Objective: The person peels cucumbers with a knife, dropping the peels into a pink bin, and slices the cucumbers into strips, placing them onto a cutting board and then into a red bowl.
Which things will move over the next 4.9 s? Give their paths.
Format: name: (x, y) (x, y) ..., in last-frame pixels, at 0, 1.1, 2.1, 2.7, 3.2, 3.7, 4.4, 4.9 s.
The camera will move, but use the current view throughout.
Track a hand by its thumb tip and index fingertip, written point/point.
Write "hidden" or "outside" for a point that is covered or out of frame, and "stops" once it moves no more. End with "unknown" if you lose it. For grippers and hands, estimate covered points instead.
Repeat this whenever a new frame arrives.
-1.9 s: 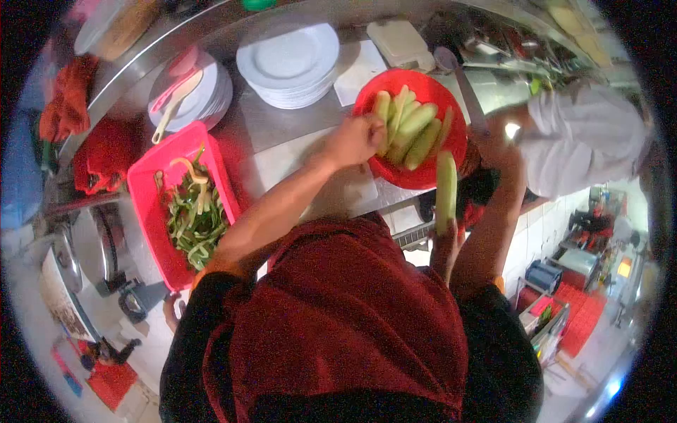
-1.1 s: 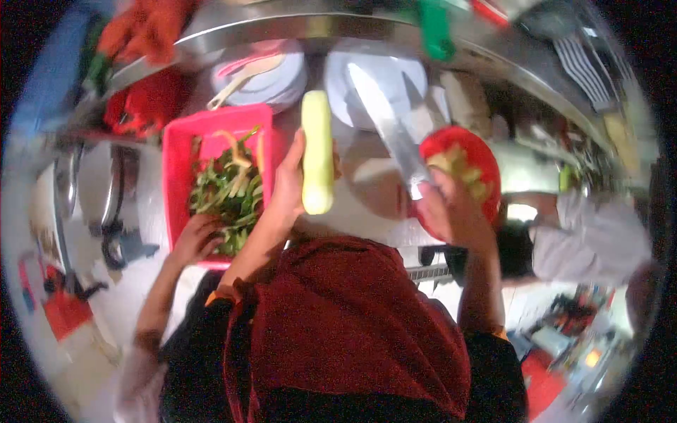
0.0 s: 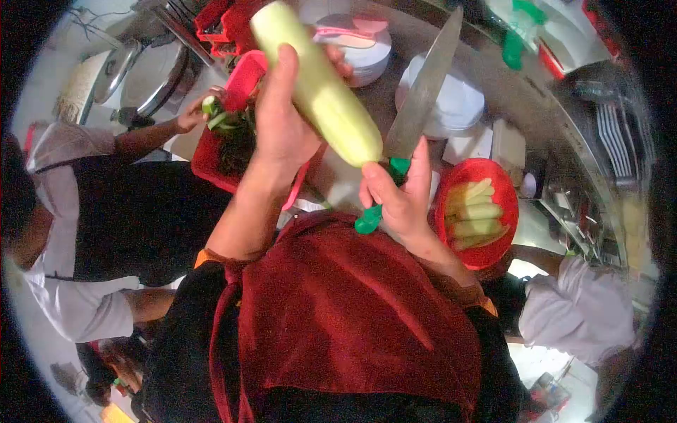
green-handled kitchen knife: (417, 114) (313, 103) (291, 77) (252, 33) (218, 34) (261, 44) (383, 165) (401, 160)
peeled cucumber: (317, 87) (258, 93) (241, 84) (204, 111) (214, 104) (294, 155) (309, 150) (258, 105)
peeled cucumber half: hidden hidden hidden hidden hidden hidden (365, 166) (356, 189)
left hand: (278, 46)/(316, 39) (225, 40)/(256, 35) (198, 24)/(253, 19) (171, 48)/(243, 22) (165, 44)/(225, 15) (313, 137)/(301, 119) (289, 115)/(315, 122) (223, 82)/(262, 71)
right hand: (361, 165)/(388, 134) (334, 178)/(347, 182) (322, 165)/(334, 161) (289, 139)/(282, 100) (279, 96)/(286, 75) (323, 56)/(349, 31) (367, 190)/(379, 169) (404, 180)/(407, 186)

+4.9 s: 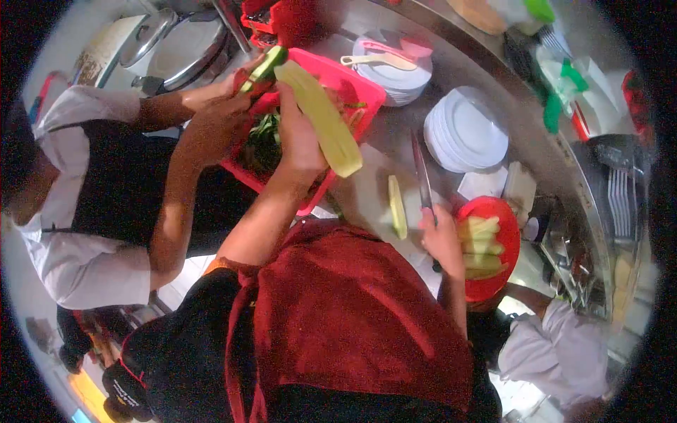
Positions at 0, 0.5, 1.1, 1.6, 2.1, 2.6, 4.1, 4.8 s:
green-handled kitchen knife: (424, 188) (389, 122) (356, 95) (343, 48) (318, 30) (272, 48) (400, 211) (419, 165)
peeled cucumber: (318, 116) (349, 80) (212, 93) hidden hidden (285, 66) (376, 186) (373, 190)
peeled cucumber half: (397, 206) (397, 206) (397, 206) (397, 206) (397, 206) (397, 206) (396, 212) (419, 175)
left hand: (277, 80)/(319, 78) (284, 25)/(328, 24) (252, 23)/(314, 14) (227, 28)/(319, 1) (239, 7)/outside (337, 88)/(302, 67) (362, 192)/(353, 171) (365, 120)/(403, 135)
right hand: (424, 208)/(425, 214) (386, 185)/(394, 189) (369, 159)/(372, 144) (355, 136)/(355, 102) (328, 101)/(340, 71) (329, 84)/(355, 58) (388, 234)/(407, 220) (397, 201)/(410, 180)

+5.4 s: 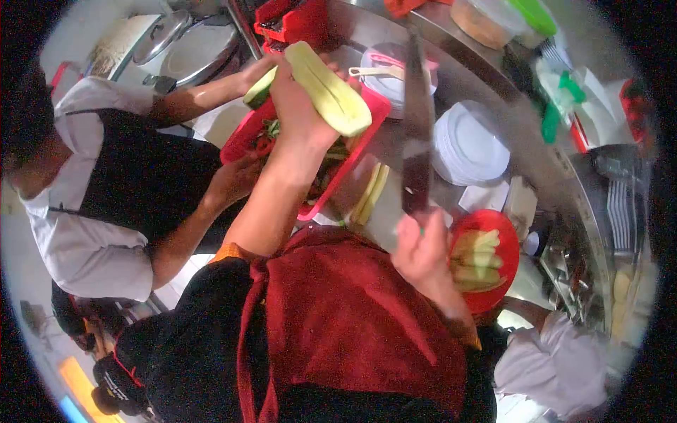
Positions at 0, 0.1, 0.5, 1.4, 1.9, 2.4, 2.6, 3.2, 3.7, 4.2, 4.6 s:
green-handled kitchen knife: (417, 137) (382, 126) (368, 129) (357, 91) (335, 48) (320, 20) (328, 39) (341, 71) (457, 226) (485, 314) (477, 336)
peeled cucumber half: (327, 89) (329, 84) (314, 57) (339, 74) (335, 68) (350, 70) (333, 52) (343, 163) (371, 188) stops
left hand: (284, 52)/(319, 53) (288, 48)/(323, 49) (279, 26)/(310, 21) (274, 29)/(334, 17) (230, 9)/outside outside/(339, 1) (287, 23)/(323, 24) (351, 186)/(339, 161) (397, 218)/(408, 187) (469, 266)/(478, 247) (492, 270)/(497, 262)
right hand: (403, 216)/(411, 209) (387, 205)/(397, 199) (378, 193)/(388, 193) (379, 173)/(386, 160) (371, 148)/(369, 120) (348, 126)/(351, 84) (351, 106)/(363, 77) (374, 112)/(393, 94) (446, 255)/(453, 259) (461, 331)/(460, 332) (454, 350)/(455, 349)

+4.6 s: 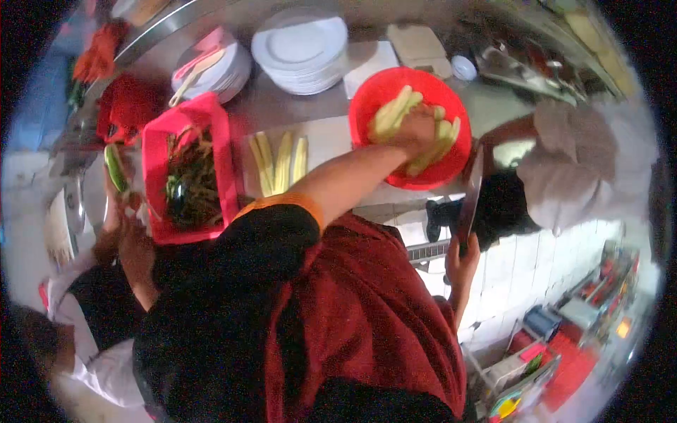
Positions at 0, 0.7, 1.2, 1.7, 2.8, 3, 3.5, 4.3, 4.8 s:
green-handled kitchen knife: (471, 201) (455, 156) (412, 137) (187, 152) (108, 149) (92, 130) (72, 128) (49, 155) (121, 216)
peeled cucumber: hidden hidden (270, 123) (111, 157) (57, 164) (63, 155) (48, 158) (54, 175) (99, 190)
left hand: (433, 124)/(433, 112) (399, 137)/(392, 121) (263, 140)/(283, 118) (88, 166)/(105, 141) (32, 182)/(41, 148) (34, 173)/(49, 135) unknown
right hand: (456, 234)/(457, 232) (445, 198)/(445, 197) (402, 179)/(404, 179) (216, 188)/(220, 180) (138, 172)/(138, 165) (136, 163)/(131, 152) (120, 160)/(101, 148) (90, 172)/(76, 165) (125, 150)/(114, 125)

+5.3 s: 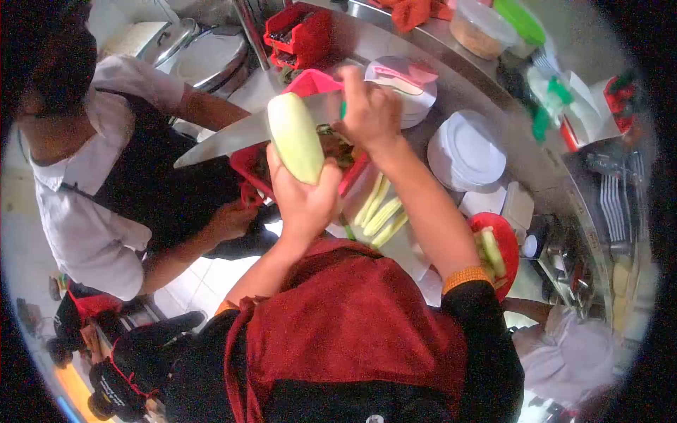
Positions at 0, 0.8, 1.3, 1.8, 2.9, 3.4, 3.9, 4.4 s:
green-handled kitchen knife: (259, 129) (340, 123) (344, 151) (381, 141) (437, 181) (477, 212) (490, 238) (500, 254)
peeled cucumber: (295, 137) (295, 164) (302, 131) (324, 127) (407, 188) (439, 211) (453, 231) (462, 247)
left hand: (329, 160)/(309, 140) (316, 174)/(301, 168) (314, 130)/(302, 131) (291, 94)/(330, 92) (355, 145)/(352, 149) (351, 160)/(344, 158) (352, 158)/(345, 156) (338, 155)/(337, 146)
right hand: (327, 97)/(342, 75) (362, 132)/(375, 117) (358, 180)/(364, 180) (376, 187)/(374, 191) (408, 216)/(413, 208) (436, 241)/(443, 231) (447, 260)/(454, 253) (458, 276)/(468, 265)

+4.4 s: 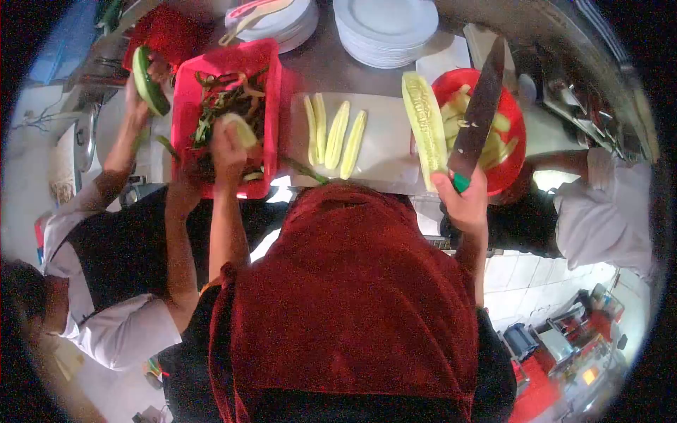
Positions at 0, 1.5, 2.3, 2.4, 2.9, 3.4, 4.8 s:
green-handled kitchen knife: (478, 118) (167, 76) (242, 123) (248, 124) (258, 121) (234, 101) (243, 83)
peeled cucumber: (425, 131) (334, 150) (334, 150) (334, 150) (334, 150) hidden hidden
peeled cucumber half: (240, 131) (136, 188) (146, 193) (147, 193) (160, 183) (144, 130) (89, 128)
left hand: (235, 122)/(232, 113) (102, 201)/(114, 153) (118, 188)/(136, 154) (119, 188)/(136, 155) (132, 170)/(148, 142) (119, 120)/(130, 95) (67, 113)/(77, 82)
right hand: (434, 172)/(443, 150) (219, 118)/(228, 114) (299, 132)/(282, 124) (295, 130)/(279, 120) (280, 127)/(286, 122) (279, 151)/(277, 131) (284, 138)/(289, 126)

